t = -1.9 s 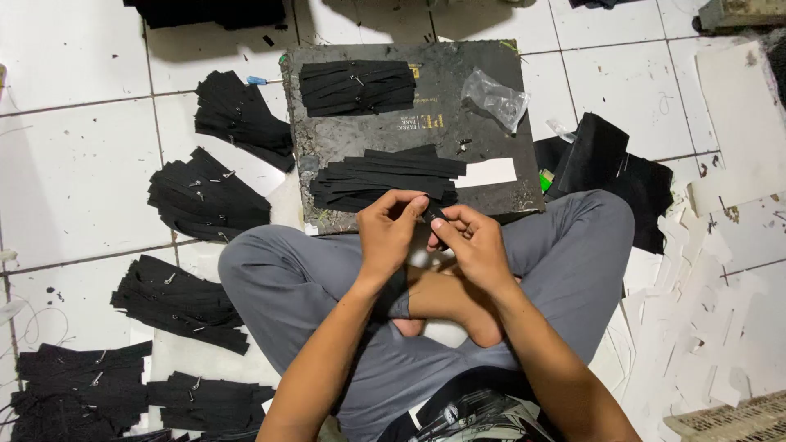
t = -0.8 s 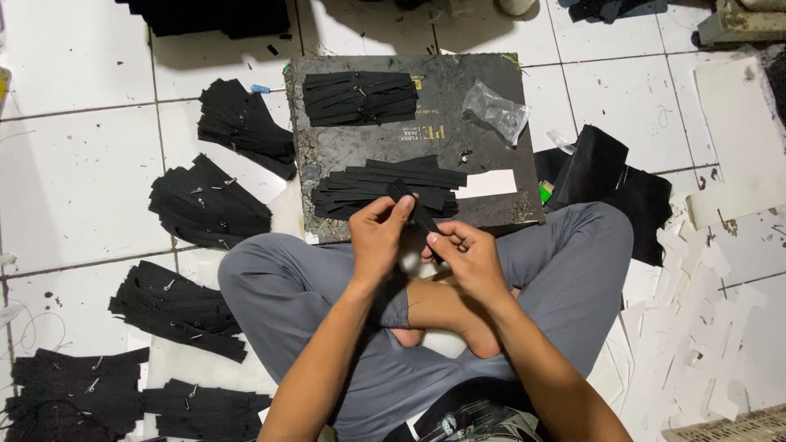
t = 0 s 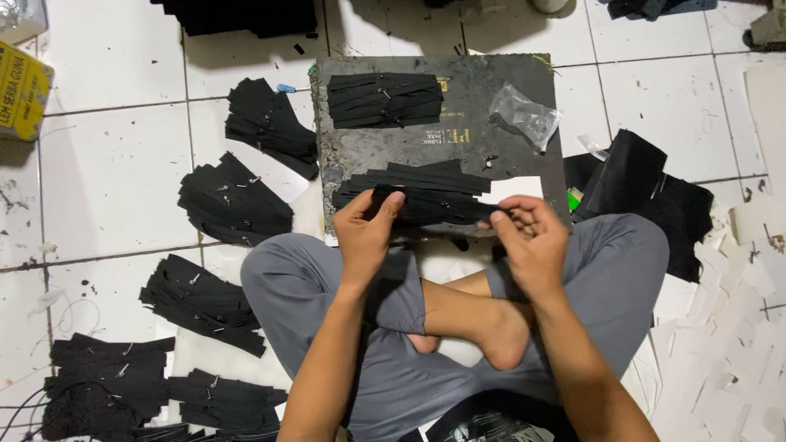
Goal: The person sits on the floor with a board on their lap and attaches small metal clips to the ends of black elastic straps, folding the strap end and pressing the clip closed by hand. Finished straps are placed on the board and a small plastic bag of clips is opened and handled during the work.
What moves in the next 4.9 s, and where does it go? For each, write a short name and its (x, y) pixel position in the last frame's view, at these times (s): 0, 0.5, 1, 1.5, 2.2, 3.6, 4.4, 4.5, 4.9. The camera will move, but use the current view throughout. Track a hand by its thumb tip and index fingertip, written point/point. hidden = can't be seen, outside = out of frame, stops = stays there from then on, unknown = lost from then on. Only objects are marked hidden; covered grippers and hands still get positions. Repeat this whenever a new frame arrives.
black strap with metal clip: (437, 207) (383, 91) (382, 101) (384, 101) hidden hidden hidden hidden hidden
black strap with metal clip: hidden hidden hidden hidden (418, 194) (449, 202) (469, 241) (466, 245) (458, 235)
left hand: (405, 194)/(401, 201) (348, 115)/(319, 94) (355, 142)/(342, 86) (333, 122)/(326, 89) (386, 167)/(395, 158) (441, 196)/(443, 194) (466, 226)/(465, 225) (465, 228)/(463, 228) (453, 223)/(455, 223)
right hand: (497, 216)/(503, 204) (436, 101)/(445, 71) (419, 128)/(416, 81) (441, 103)/(446, 80) (451, 197)/(452, 195) (471, 227)/(466, 227) (468, 235)/(467, 223) (467, 233)/(466, 220) (464, 226)/(464, 225)

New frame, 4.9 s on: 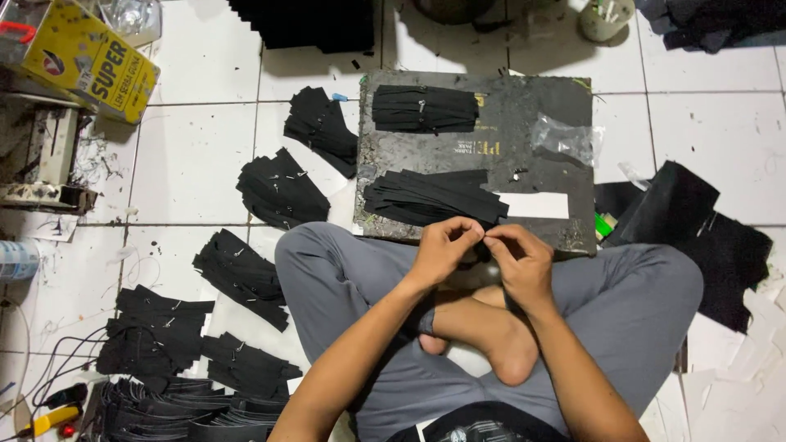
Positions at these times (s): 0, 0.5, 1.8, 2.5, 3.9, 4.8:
black strap with metal clip: (480, 246) (474, 238) (438, 216) (457, 220) (461, 231) (463, 230)
clear plastic bag with few clips: (566, 139) (566, 139) (566, 139) (551, 151) stops
left hand: (479, 234)/(481, 235) (473, 222)/(474, 220) (429, 195)/(429, 193) (450, 198)/(450, 197) (454, 203)/(456, 201) (454, 194)/(455, 191)
right hand: (487, 238)/(486, 236) (485, 230)/(488, 228) (536, 188)/(535, 184) (529, 181)/(527, 156) (525, 196)/(528, 187) (432, 160)/(423, 150)

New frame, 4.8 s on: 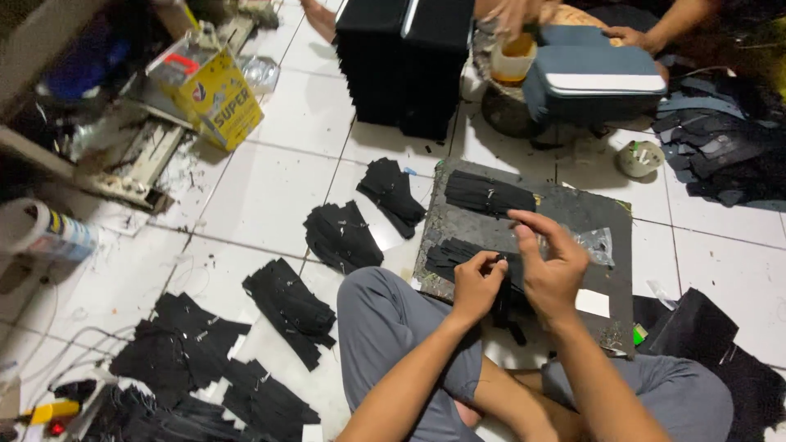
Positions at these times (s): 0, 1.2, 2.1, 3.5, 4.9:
black strap with metal clip: (505, 298) (531, 269) (506, 305) (510, 306) (513, 288)
left hand: (501, 264)/(502, 263) (526, 260)/(524, 257) (506, 258)/(506, 258) (496, 243)/(500, 256) (511, 262)/(512, 260)
right hand: (520, 226)/(515, 217) (379, 214)/(375, 202) (493, 250)/(495, 234) (378, 189)/(368, 187) (561, 281)/(554, 268)

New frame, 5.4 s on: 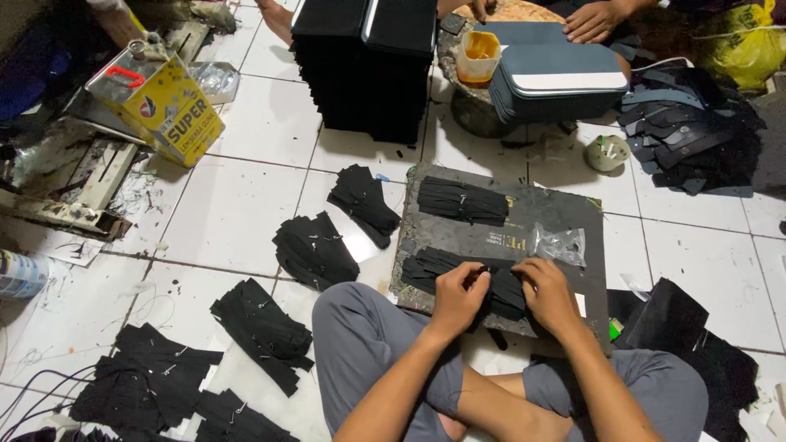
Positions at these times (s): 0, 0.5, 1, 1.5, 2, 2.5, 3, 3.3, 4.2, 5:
black strap with metal clip: (489, 298) (470, 295) (488, 294) stops
small metal clip: hidden hidden hidden (522, 283) (518, 275) (501, 276) (497, 275) (503, 272) (504, 276) (514, 276)
left hand: (486, 275)/(485, 273) (465, 268)/(464, 265) (483, 276)/(482, 274) (481, 276)/(482, 274) (481, 274)/(483, 274) (482, 275)/(484, 276) (486, 281)/(486, 280) stops
right hand: (527, 284)/(513, 272) (547, 286)/(540, 278) (515, 272)/(513, 264) (528, 275)/(523, 274) (531, 274)/(529, 270) (510, 273)/(509, 270) (505, 277)/(503, 270) (507, 280)/(507, 270) (510, 281)/(506, 270) (520, 276)/(517, 272)

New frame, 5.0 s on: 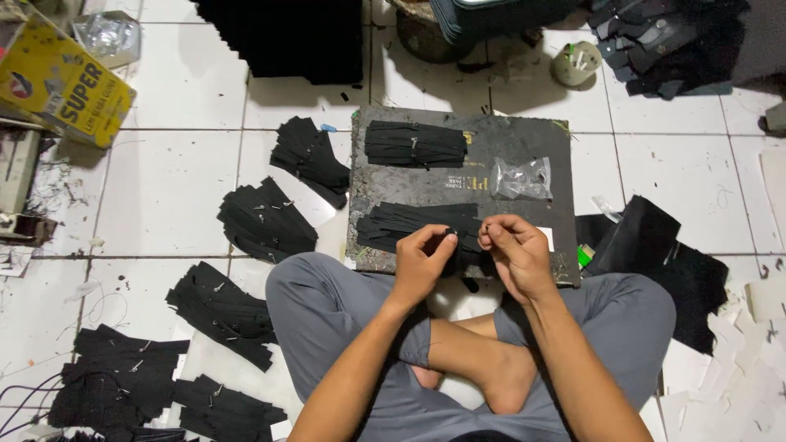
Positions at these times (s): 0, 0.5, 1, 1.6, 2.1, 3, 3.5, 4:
small metal clip: (485, 227) (475, 233) (466, 239) (468, 239) (468, 238) (468, 238) (468, 241) (464, 245)
left hand: (453, 239)/(452, 236) (453, 241)/(455, 242) (461, 249)/(456, 250) stops
right hand: (492, 227)/(488, 223) (482, 234)/(482, 225) (474, 244)/(474, 237) (476, 245)/(476, 239) (477, 245)/(476, 239) (474, 245)/(474, 234) (476, 244)/(471, 239) (476, 246)/(467, 243)

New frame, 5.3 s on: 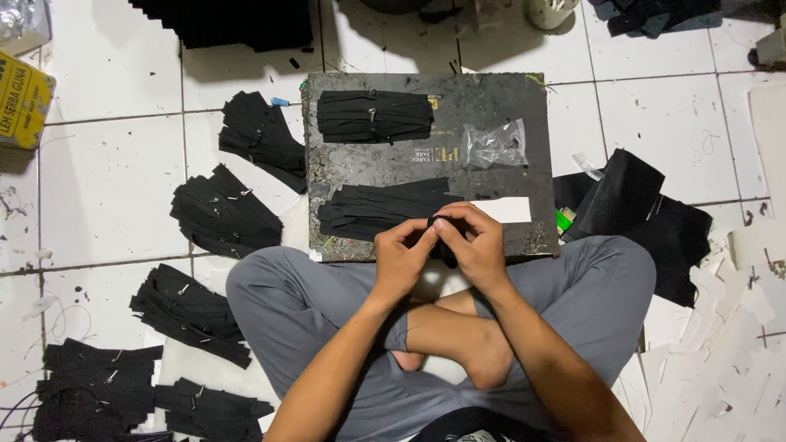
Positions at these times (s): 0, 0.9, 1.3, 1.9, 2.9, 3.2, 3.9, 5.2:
black strap with metal clip: (441, 243) (442, 253) (405, 287) (405, 287) (405, 287) (405, 287) (433, 224) (444, 224)
small plastic bag full of clips: hidden hidden hidden hidden (303, 287) (359, 265) (483, 99) (499, 99)
left hand: (435, 228)/(438, 229) (433, 225)/(432, 217) (317, 175)/(304, 148) (7, 242)/(20, 136) (277, 239)/(301, 208) (304, 230)/(306, 202) (406, 243)/(399, 235) (439, 217)/(437, 215)
right hand: (437, 223)/(437, 218) (436, 211)/(427, 205) (387, 137)/(375, 115) (387, 73)/(331, 10) (353, 202)/(327, 178) (382, 264)/(355, 239) (478, 113)/(482, 92) (446, 219)/(444, 220)

